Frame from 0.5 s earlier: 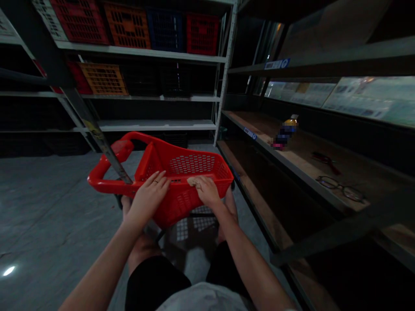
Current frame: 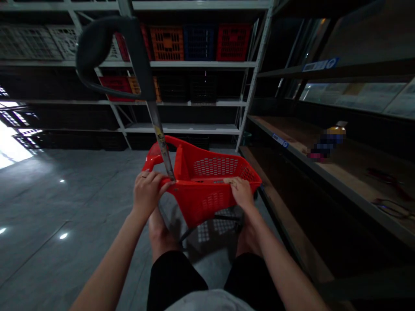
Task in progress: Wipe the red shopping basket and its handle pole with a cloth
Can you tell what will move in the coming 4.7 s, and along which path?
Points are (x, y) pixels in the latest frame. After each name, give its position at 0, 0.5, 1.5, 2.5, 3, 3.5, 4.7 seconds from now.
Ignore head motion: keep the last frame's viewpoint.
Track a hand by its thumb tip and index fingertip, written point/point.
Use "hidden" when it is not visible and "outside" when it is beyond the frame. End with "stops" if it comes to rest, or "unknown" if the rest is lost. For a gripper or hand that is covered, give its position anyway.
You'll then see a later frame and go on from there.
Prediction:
red wheeled shopping basket with pole: (201, 181) (211, 177) (209, 172) (203, 173) (202, 174) (195, 171) (195, 172)
beige cloth: (228, 181) (172, 142) (202, 167) (222, 186) (229, 182) hidden (228, 164)
left hand: (169, 180)/(166, 177) (183, 179)/(179, 179) (196, 184)/(186, 185) (205, 188)/(195, 192) (204, 189)/(199, 188) (211, 179)/(215, 171) (175, 174)/(175, 179)
right hand: (231, 183)/(225, 181) (179, 123)/(174, 121) (208, 167)/(203, 157) (212, 201)/(219, 184) (229, 189)/(228, 178) unknown

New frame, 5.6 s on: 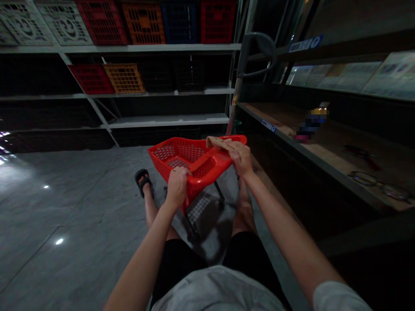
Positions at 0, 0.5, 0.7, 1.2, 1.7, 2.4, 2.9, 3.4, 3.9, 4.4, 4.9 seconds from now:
red wheeled shopping basket with pole: (193, 162) (195, 170) (198, 171) (200, 174) (201, 178) (200, 176) (200, 178) (204, 173) (204, 169) (210, 169) (210, 170)
beige cloth: (217, 143) (228, 168) (232, 162) (224, 172) (241, 161) (227, 147) (227, 150) (244, 169) (223, 184) (224, 201) (216, 180)
left hand: (183, 172)/(191, 178) (219, 175)/(221, 175) (203, 173)/(204, 169) (211, 178)/(209, 181) (219, 185)/(215, 188) (213, 186)/(211, 191) (215, 186)/(212, 190) (206, 179)/(208, 180) (199, 177)/(195, 182) (207, 179)/(203, 184) (207, 181)/(205, 184)
right hand: (233, 151)/(223, 145) (236, 181)/(227, 168) (263, 161)/(245, 157) (221, 178)/(218, 169) (251, 160)/(248, 158) (229, 145)/(226, 145) (230, 148)/(227, 153) (240, 182)/(232, 177) (227, 194)/(222, 189) (220, 208)/(222, 202) (214, 188)/(212, 184)

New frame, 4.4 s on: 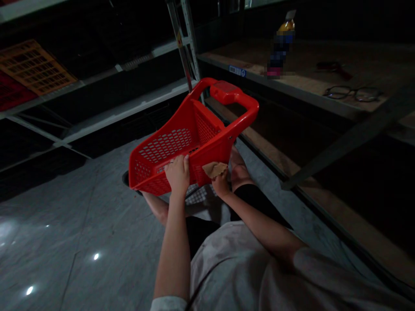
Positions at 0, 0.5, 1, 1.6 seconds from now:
red wheeled shopping basket with pole: (187, 145) (187, 146) (189, 145) (192, 138)
beige cloth: (215, 169) (196, 155) (229, 134) (187, 161)
left hand: (186, 157)/(185, 163) (188, 159)/(188, 162) (164, 171)/(163, 178) (163, 172)/(163, 180)
right hand: (214, 177)/(213, 171) (196, 164)/(194, 160) (229, 137)/(230, 133) (188, 167)/(184, 165)

